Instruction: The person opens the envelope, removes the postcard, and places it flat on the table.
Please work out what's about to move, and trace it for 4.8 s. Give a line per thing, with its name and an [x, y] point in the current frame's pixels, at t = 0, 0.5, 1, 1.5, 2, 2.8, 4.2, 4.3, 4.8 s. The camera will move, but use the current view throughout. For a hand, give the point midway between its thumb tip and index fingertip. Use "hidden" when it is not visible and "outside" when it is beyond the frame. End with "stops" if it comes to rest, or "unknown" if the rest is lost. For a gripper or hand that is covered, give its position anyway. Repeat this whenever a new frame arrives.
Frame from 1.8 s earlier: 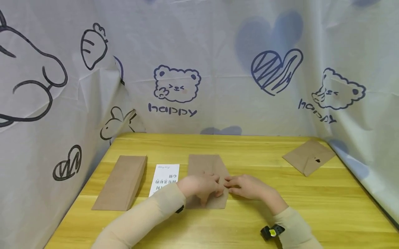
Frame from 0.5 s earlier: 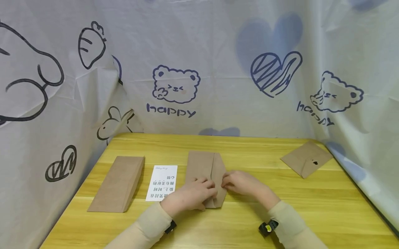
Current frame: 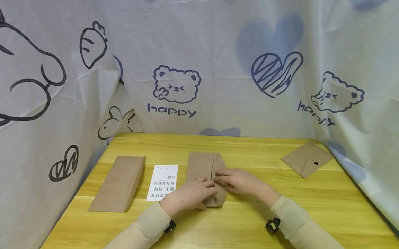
dark green postcard with white text: hidden hidden [214, 171] [217, 181] [217, 179] [218, 179] [224, 176] [226, 176] [231, 178]
right hand: [218, 179] [216, 181] [215, 180] [221, 178] [223, 175] [218, 171] [225, 169] [227, 169] [232, 170]

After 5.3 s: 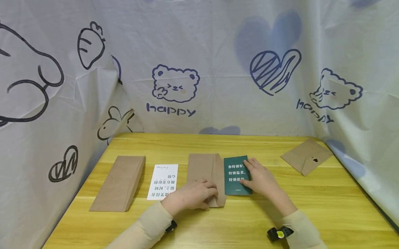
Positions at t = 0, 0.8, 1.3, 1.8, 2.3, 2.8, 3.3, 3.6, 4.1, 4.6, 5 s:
dark green postcard with white text: [238, 176] [244, 175] [246, 176] [244, 178] [242, 180] stops
right hand: [239, 168] [245, 167] [246, 168] [246, 171] [245, 173] [242, 175] [241, 176] unknown

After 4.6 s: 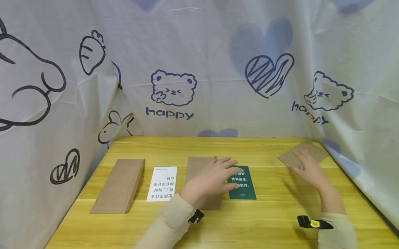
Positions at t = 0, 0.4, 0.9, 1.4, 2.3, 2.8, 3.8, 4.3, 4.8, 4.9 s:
brown envelope with heart seal: [303, 156] [303, 156] [304, 157] [298, 158] [285, 171] [279, 175] [274, 181] stops
left hand: [238, 175] [257, 171] [271, 172] unknown
right hand: [283, 156] [303, 161] [293, 170] [290, 174] [292, 189] [283, 186] [278, 189] [276, 186] stops

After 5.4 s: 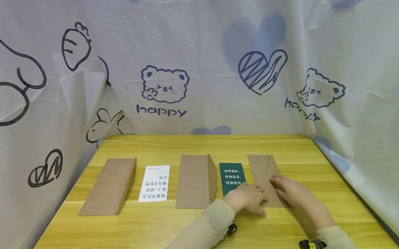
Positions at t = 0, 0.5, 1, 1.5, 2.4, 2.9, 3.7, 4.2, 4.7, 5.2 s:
left hand: [264, 203] [264, 204] [264, 204] [263, 204] [263, 203] [264, 203] [266, 197] [277, 193] [283, 192] [282, 191]
right hand: [267, 181] [269, 181] [274, 178] [284, 176] [285, 182] stops

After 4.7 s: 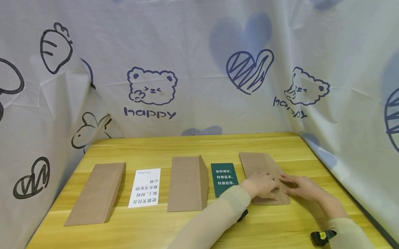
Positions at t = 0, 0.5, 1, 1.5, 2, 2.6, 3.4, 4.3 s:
right hand: [274, 181] [274, 181] [275, 181] [275, 180] [271, 179] [269, 178] [270, 176] [271, 169]

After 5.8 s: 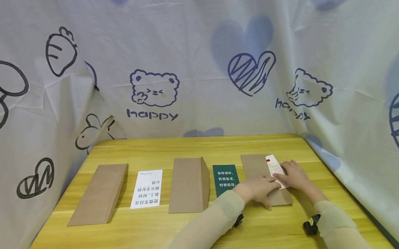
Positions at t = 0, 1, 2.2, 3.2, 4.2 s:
white postcard with red stripe: [276, 172] [284, 172] [300, 172] [310, 179] [309, 181]
right hand: [271, 167] [282, 168] [301, 168] [310, 175] [308, 171]

